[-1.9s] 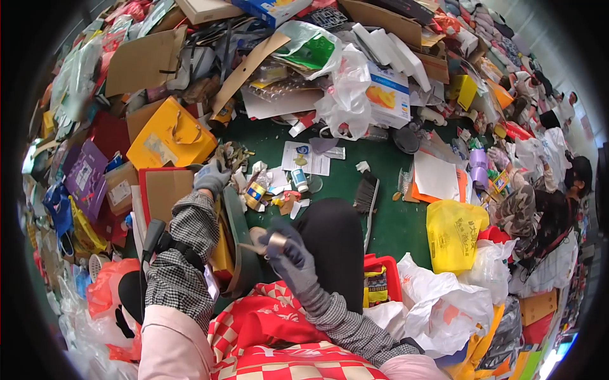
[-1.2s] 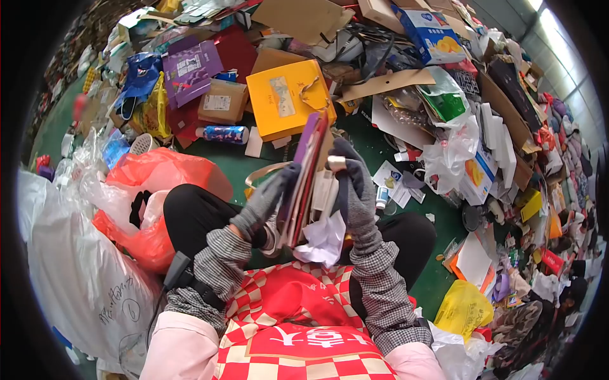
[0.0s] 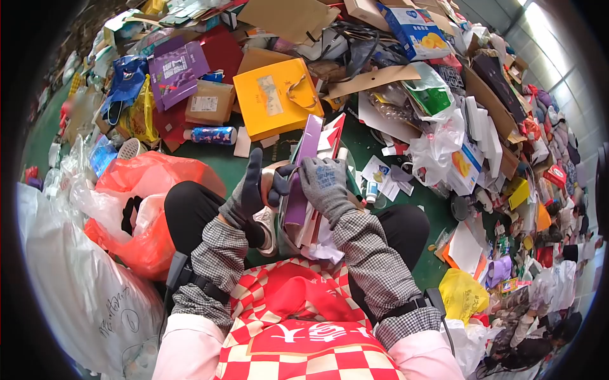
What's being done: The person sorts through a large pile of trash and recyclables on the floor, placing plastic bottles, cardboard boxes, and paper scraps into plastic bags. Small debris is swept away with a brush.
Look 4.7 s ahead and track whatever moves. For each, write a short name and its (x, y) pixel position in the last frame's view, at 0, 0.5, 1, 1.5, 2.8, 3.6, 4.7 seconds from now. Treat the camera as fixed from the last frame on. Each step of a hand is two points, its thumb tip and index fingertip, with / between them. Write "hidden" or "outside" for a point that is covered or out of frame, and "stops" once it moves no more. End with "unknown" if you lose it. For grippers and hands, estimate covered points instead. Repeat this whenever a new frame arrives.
green gift bag stuffed with cardboard: (312, 190) (312, 192) (305, 184) (316, 185) (298, 186) stops
left hand: (258, 151)/(294, 168) (298, 169)/(276, 177) (386, 230)/(379, 222) (323, 195)/(324, 182) (293, 209)/(290, 202) (290, 208)/(285, 203) (295, 209)/(291, 201)
right hand: (302, 172)/(307, 168) (343, 207)/(369, 186) (305, 217)/(313, 201) (335, 206)/(321, 198) (307, 195)/(310, 196) (309, 213)/(305, 206) (300, 216)/(297, 194)

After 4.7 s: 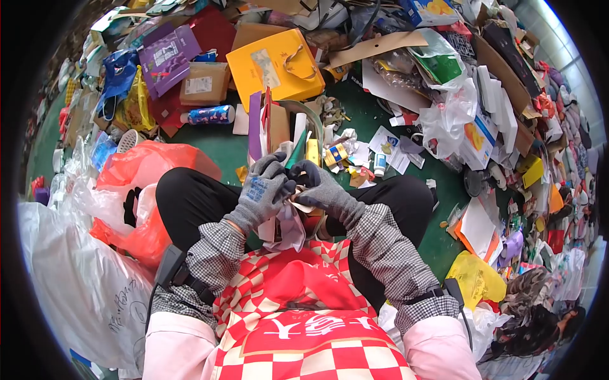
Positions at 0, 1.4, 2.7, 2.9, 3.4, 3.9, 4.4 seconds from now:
green gift bag stuffed with cardboard: (285, 163) (291, 162) (285, 172) (296, 164) (367, 155) (478, 208) hidden
left hand: (288, 191)/(283, 181) (290, 187)/(286, 179) (248, 170)/(265, 178) (266, 170)/(274, 168) (387, 180)/(390, 160) (473, 271)/(485, 242) unknown
right hand: (293, 198)/(290, 174) (302, 188)/(303, 179) (315, 216)/(305, 210) (306, 220)/(325, 212) (335, 234)/(347, 226) (384, 281)/(393, 269) unknown

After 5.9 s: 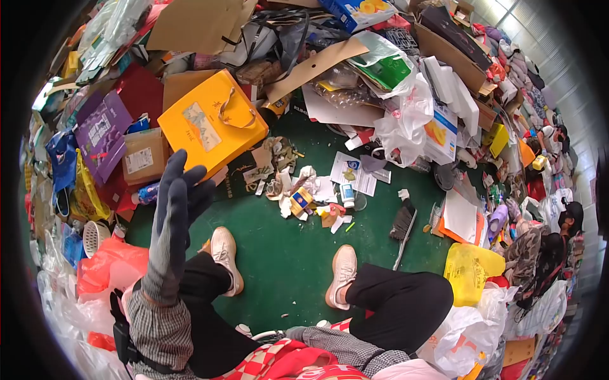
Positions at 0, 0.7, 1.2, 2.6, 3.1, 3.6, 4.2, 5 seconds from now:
yellow-orange gift bag: (212, 123) (212, 123) (212, 123) (212, 123) (212, 123) (212, 123) (176, 96) (193, 98)
heap of paper scraps and wrappers: (290, 180) (290, 180) (290, 180) (290, 180) (290, 180) (290, 180) (283, 167) (286, 174)
left hand: (170, 181)/(183, 157) (221, 119)/(224, 115) (261, 107)/(254, 98) (385, 325)/(403, 304) (214, 75)/(228, 76) (245, 139)/(247, 140) (197, 129)/(187, 129) (228, 127)/(230, 118)
right hand: (281, 343)/(285, 339) (275, 323)/(277, 321) (269, 295)/(271, 294) (371, 117)/(366, 125) (398, 141)/(399, 144) (357, 179)/(358, 182) (312, 159)/(311, 159) (342, 169)/(342, 170)

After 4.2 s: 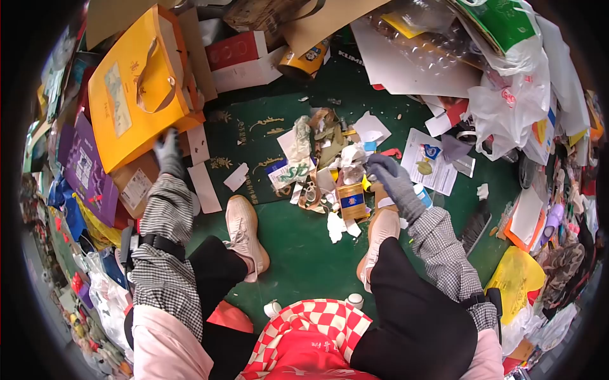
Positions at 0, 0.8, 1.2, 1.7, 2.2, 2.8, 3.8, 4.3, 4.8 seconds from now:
yellow-orange gift bag: (143, 90) (160, 94) (136, 142) (123, 182) stops
flat dark green paper bag: (245, 152) (241, 157) (126, 111) (152, 115) stops
small white bottle with blue label: (422, 197) (422, 197) (422, 197) (422, 197) (426, 203) (173, 325) outside hidden hidden
printed white paper sheet: (429, 161) (429, 161) (431, 162) (407, 162) stops
dark blue card: (278, 171) (278, 171) (278, 171) (278, 171) (312, 164) stops
heap of paper scraps and wrappers: (328, 161) (334, 173) (334, 173) (334, 173) (341, 177) (328, 194) stops
left hand: (185, 129)/(174, 129) (220, 144)/(219, 123) (70, 144)/(62, 134) (125, 143)/(113, 136) (315, 192)/(290, 177) outside/(172, 339) outside outside (195, 364)/(190, 356)
right hand: (376, 169)/(375, 161) (421, 181)/(419, 175) (433, 184)/(432, 178) (422, 180)/(434, 169) (426, 199)/(433, 185) (305, 338)/(285, 269) (297, 220)/(296, 203) (317, 288)/(319, 256) (367, 279)/(369, 246)

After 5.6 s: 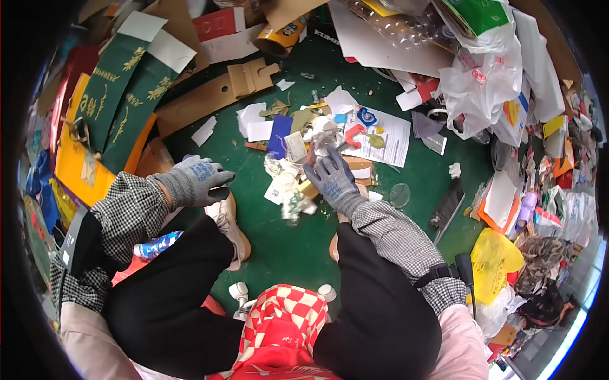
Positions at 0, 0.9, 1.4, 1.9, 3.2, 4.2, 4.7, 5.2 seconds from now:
yellow-orange gift bag: (90, 157) (90, 157) (90, 157) (90, 157) (90, 157) (90, 157) (94, 158) (36, 166)
flat dark green paper bag: (128, 90) (128, 90) (128, 90) (128, 90) (128, 90) (128, 90) (128, 90) (110, 124)
printed white paper sheet: (378, 136) (378, 136) (370, 148) (370, 143) (343, 157) (419, 171) (425, 146) outside
gold and blue cigarette pack: (310, 187) (317, 211) stops
dark blue card: (280, 136) (280, 136) (272, 158) (264, 155) hidden hidden hidden hidden
heap of paper scraps and wrappers: (306, 152) (310, 158) (314, 163) (307, 162) (302, 162) stops
left hand: (223, 195)/(228, 177) (293, 143)/(266, 114) (280, 160)/(273, 152) (274, 162)/(243, 146) (330, 168)/(322, 164) (75, 148)/(58, 140) (67, 167)/(64, 158) unknown
right hand: (320, 179)/(310, 165) (386, 153)/(408, 136) (385, 152)/(398, 126) (380, 159)/(396, 135) (345, 172)/(342, 157) (416, 183)/(420, 164) (421, 174)/(430, 139) (75, 109)/(90, 55)

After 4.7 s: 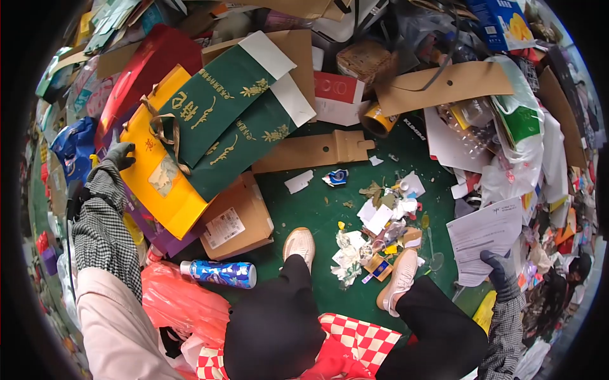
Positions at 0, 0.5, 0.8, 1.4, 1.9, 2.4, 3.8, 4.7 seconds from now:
yellow-orange gift bag: (164, 161) (138, 143) (182, 218) (156, 216) (118, 203) stops
flat dark green paper bag: (231, 114) (265, 158) (280, 189) (310, 245) (310, 245) (326, 192) (129, 114) (189, 137)
printed white paper sheet: (485, 239) (480, 177) (56, 162) (167, 276) hidden hidden hidden hidden
left hand: (125, 155)/(123, 143) (87, 190)/(82, 178) (110, 234)/(107, 219) (88, 243)/(82, 234) unknown
right hand: (484, 254)/(488, 235) (465, 228)/(472, 201) (80, 282)/(72, 235) (140, 282)/(115, 215) (474, 274)/(471, 258) (339, 228)/(341, 229) (465, 278)/(461, 264) (366, 153)/(372, 148)

